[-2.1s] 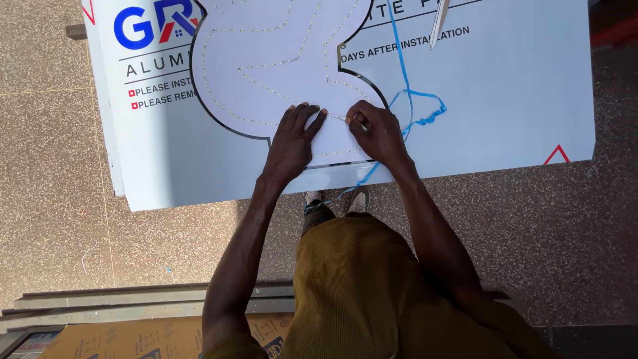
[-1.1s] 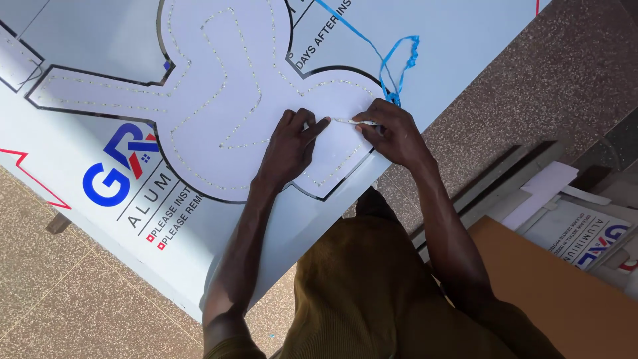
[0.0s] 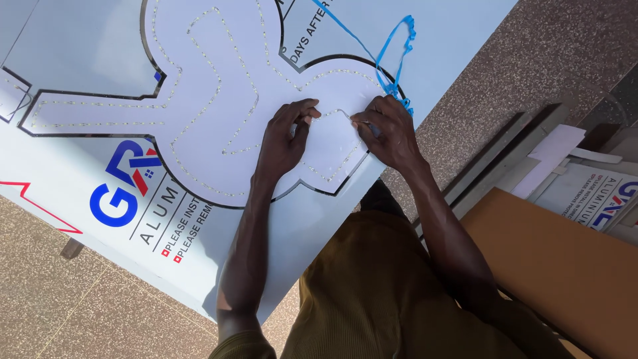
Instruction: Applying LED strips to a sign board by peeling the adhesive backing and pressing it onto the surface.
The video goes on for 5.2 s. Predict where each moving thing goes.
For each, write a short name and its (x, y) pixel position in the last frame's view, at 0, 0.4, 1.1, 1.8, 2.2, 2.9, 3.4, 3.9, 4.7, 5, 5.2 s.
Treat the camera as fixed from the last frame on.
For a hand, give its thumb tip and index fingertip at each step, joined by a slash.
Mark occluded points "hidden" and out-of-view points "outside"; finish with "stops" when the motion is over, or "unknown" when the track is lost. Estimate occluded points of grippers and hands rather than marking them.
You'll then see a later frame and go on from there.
white LED strip: (348, 116) (347, 114) (347, 116) (348, 119) (356, 120) (353, 119) (365, 105) (358, 109) (364, 103) (361, 110) (354, 117)
left hand: (305, 120)/(317, 103) (304, 117)/(318, 104) (271, 109)/(277, 96) (334, 141)/(337, 132) (353, 134)/(358, 122) (359, 118)/(354, 109) (373, 109)/(352, 101) (372, 111)/(358, 103) (374, 109)/(373, 108) (368, 118)/(364, 117) (352, 126)/(343, 132)
right hand: (357, 119)/(353, 122) (355, 119)/(352, 121) (354, 120)/(351, 120) (354, 124)/(352, 121) (370, 126)/(361, 118) outside (362, 96)/(362, 109) (365, 88)/(353, 108) (356, 92)/(359, 96) (358, 96)/(360, 95) (354, 100)/(357, 98)

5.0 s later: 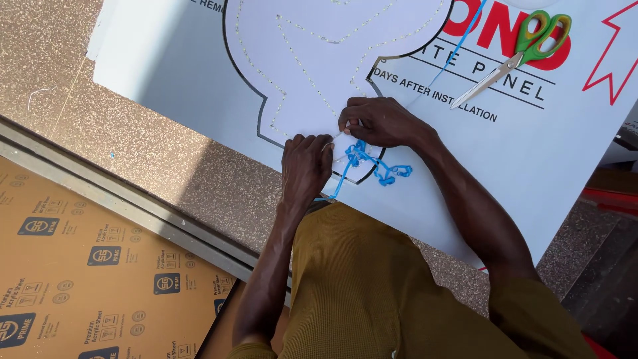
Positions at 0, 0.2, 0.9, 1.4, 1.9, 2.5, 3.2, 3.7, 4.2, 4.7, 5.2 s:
green-handled scissors: (516, 60) (516, 60) (516, 60) (516, 60) (516, 60) (516, 60) (516, 60) (516, 60) (516, 60) (516, 60) (501, 73)
white LED strip: (337, 137) (332, 132) (329, 127) (328, 123) (319, 122) (314, 116) (313, 126) (303, 118) (305, 120) (323, 126) (296, 110)
tangled blue backing tape: (375, 163) (375, 163) (375, 163) (375, 163) (337, 154) (310, 150) stops
left hand: (330, 145)/(331, 143) (320, 130)/(314, 124) (312, 120)/(311, 113) (314, 118)/(305, 85) (308, 120)/(306, 104) (292, 109)/(298, 103) (292, 104)/(286, 109) (245, 78)/(244, 64) (292, 109)/(291, 100) (317, 110)/(315, 89) (417, 131)/(424, 115)
right hand: (348, 130)/(349, 132) (344, 127)/(346, 129) (342, 124)/(341, 123) (342, 123)/(343, 124) (325, 146)/(320, 133) (328, 132)/(321, 127) (321, 130)/(314, 120) (337, 135)/(324, 113) (333, 142)/(316, 111) (347, 138)/(334, 121) (459, 91)/(458, 83)

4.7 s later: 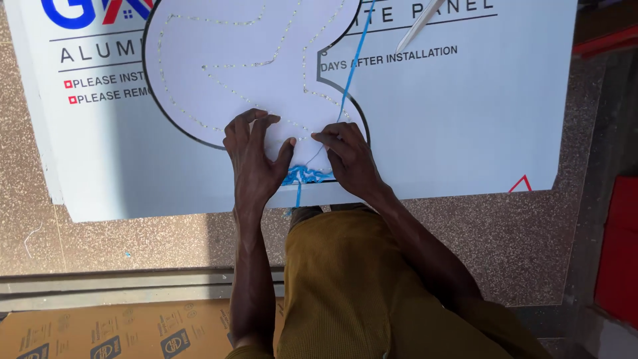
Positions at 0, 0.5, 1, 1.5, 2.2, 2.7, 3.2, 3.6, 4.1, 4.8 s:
green-handled scissors: (420, 23) (440, 3) (335, 100) (306, 142) (295, 174) (302, 190) (301, 210) (291, 202) (293, 200) (293, 196)
white LED strip: (301, 139) (269, 140) (269, 140) (269, 140) (282, 128) stops
left hand: (292, 139)/(279, 122) (393, 106)/(391, 87) (326, 100)/(327, 78) (296, 131)/(302, 108) (265, 143)/(267, 144) (270, 139)/(273, 140) (266, 146)/(271, 145) stops
right hand: (331, 145)/(312, 137) (409, 41)/(404, 34) (361, 99)/(349, 93) (323, 184)/(307, 164) (294, 216)/(283, 196) (322, 205)/(302, 215) (318, 225)/(306, 234) (309, 220)/(299, 228) (308, 220)/(302, 225) (305, 217)/(300, 220)

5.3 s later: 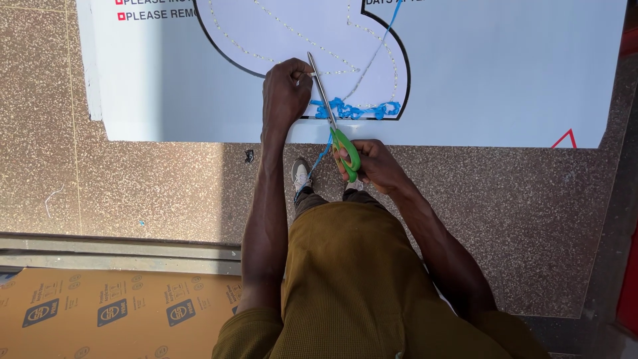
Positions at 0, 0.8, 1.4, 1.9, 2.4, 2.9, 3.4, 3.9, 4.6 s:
green-handled scissors: (332, 121) (393, 81) (440, 38) (459, 15) outside outside stops
white LED strip: (315, 74) (336, 83) (360, 83) (358, 89) (361, 90) (314, 87) (371, 68) (396, 29) (379, 75)
tangled blue backing tape: (351, 110) (351, 110) (351, 110) (351, 110) (351, 110) (351, 110) (362, 120) (309, 105) (207, 93)
left hand: (303, 79)/(313, 75) (320, 70)/(291, 52) (351, 74)/(330, 47) (329, 60)/(326, 54) (324, 55)/(319, 55) (257, 95)/(255, 91) (352, 88)/(348, 92) (313, 94)/(321, 104) (205, 74)/(218, 75)
right hand: (339, 152)/(334, 159) (385, 124)/(379, 120) (421, 78)/(422, 71) (441, 57)/(446, 44) (502, 37)/(517, 16) (372, 71)/(371, 77) (408, 41)/(399, 48) (336, 109)/(327, 66) (372, 83)/(356, 70)

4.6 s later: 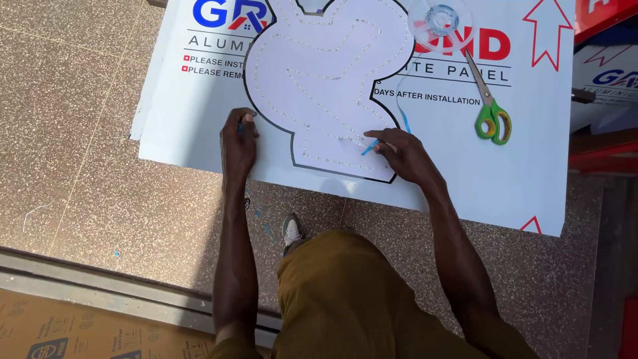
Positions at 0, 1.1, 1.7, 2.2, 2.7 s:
white LED strip: (384, 142) (381, 149) (401, 144) (423, 103) (455, 91)
tangled blue backing tape: (242, 128) (263, 149) stops
left hand: (246, 113)/(255, 116) (361, 160)/(367, 148) (384, 147)/(376, 153) (393, 115)/(389, 122) (446, 53)/(449, 41)
right hand: (377, 146)/(366, 135) (372, 168)/(375, 156) (419, 137)/(421, 141) (447, 94)/(445, 98) (479, 96)/(496, 85)

